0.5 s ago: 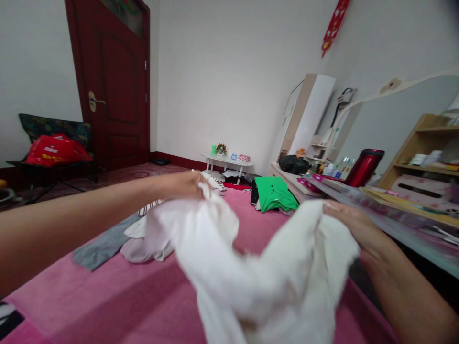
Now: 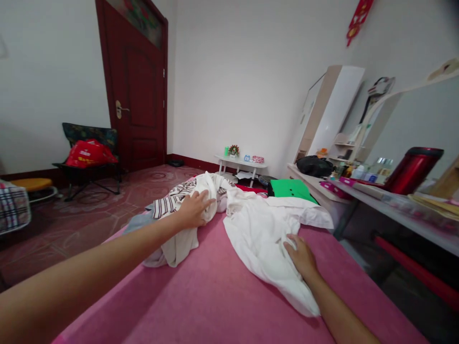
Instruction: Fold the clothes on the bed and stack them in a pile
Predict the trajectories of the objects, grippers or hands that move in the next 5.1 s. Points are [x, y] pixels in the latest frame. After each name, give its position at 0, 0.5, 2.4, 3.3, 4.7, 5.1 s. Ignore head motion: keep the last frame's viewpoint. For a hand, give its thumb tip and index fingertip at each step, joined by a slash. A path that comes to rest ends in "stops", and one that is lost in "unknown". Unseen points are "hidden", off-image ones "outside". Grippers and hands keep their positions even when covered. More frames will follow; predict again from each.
white T-shirt: [267, 234] [267, 238] [292, 260] [268, 273] [251, 254] [246, 252]
cream long-sleeved garment: [190, 212] [181, 206] [176, 198] stops
left hand: [206, 219]/[213, 203] [179, 189]/[182, 188] [198, 235]/[200, 245] [249, 285]/[253, 272] [241, 213]/[237, 201] [232, 202]/[229, 196]

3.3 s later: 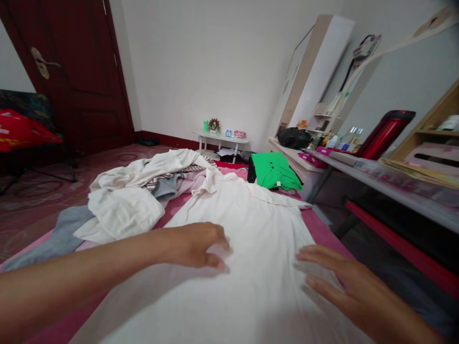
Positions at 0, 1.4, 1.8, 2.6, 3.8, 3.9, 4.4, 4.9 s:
white T-shirt: [244, 253] [230, 230] [225, 228] [228, 227] [230, 235] [231, 234] [228, 224] [229, 230]
left hand: [221, 271]/[228, 254] [219, 190]/[215, 178] [209, 179]/[205, 173] [227, 176]/[227, 177] [225, 190]/[223, 188] [240, 203]/[235, 197] [201, 161]/[199, 161] [233, 186]/[232, 182]

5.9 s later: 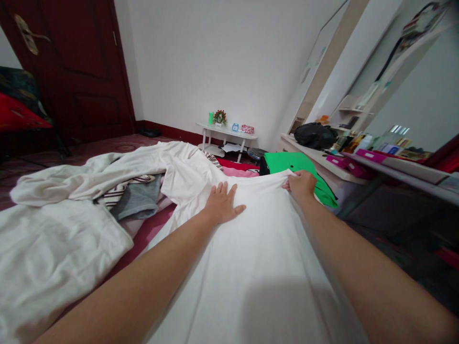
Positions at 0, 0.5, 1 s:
white T-shirt: [247, 248] [246, 256] [239, 292]
left hand: [246, 206]/[236, 185] [244, 207]/[233, 190] [226, 244]/[221, 217]
right hand: [289, 179]/[289, 177] [268, 201]/[271, 189] [281, 231]/[282, 218]

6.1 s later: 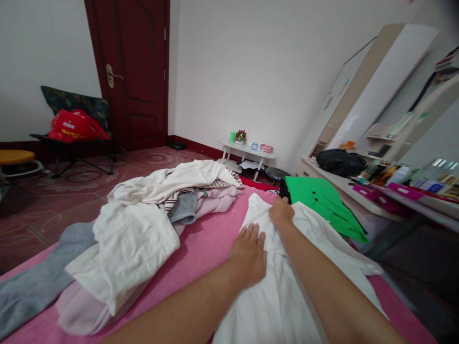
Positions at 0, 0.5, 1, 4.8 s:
white T-shirt: [280, 272] [273, 273] [280, 298] outside
left hand: [268, 252]/[264, 234] [268, 251]/[264, 232] [266, 252]/[264, 233] [272, 270]/[275, 244]

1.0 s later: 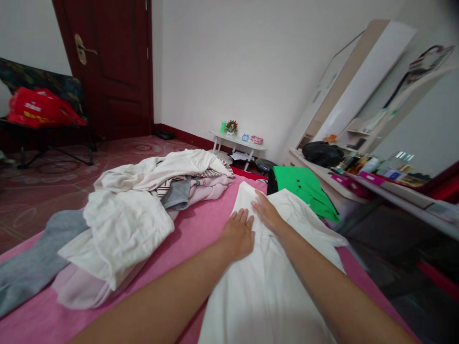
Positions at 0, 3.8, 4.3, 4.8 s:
white T-shirt: [265, 268] [281, 326] [273, 321] [257, 281]
left hand: [255, 232]/[253, 216] [259, 245]/[262, 224] [269, 212]/[264, 204] [246, 203]/[247, 189]

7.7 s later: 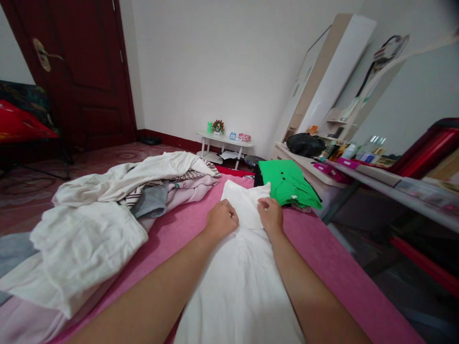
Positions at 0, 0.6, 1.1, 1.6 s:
right hand: [260, 205]/[258, 202] [250, 209]/[252, 201] stops

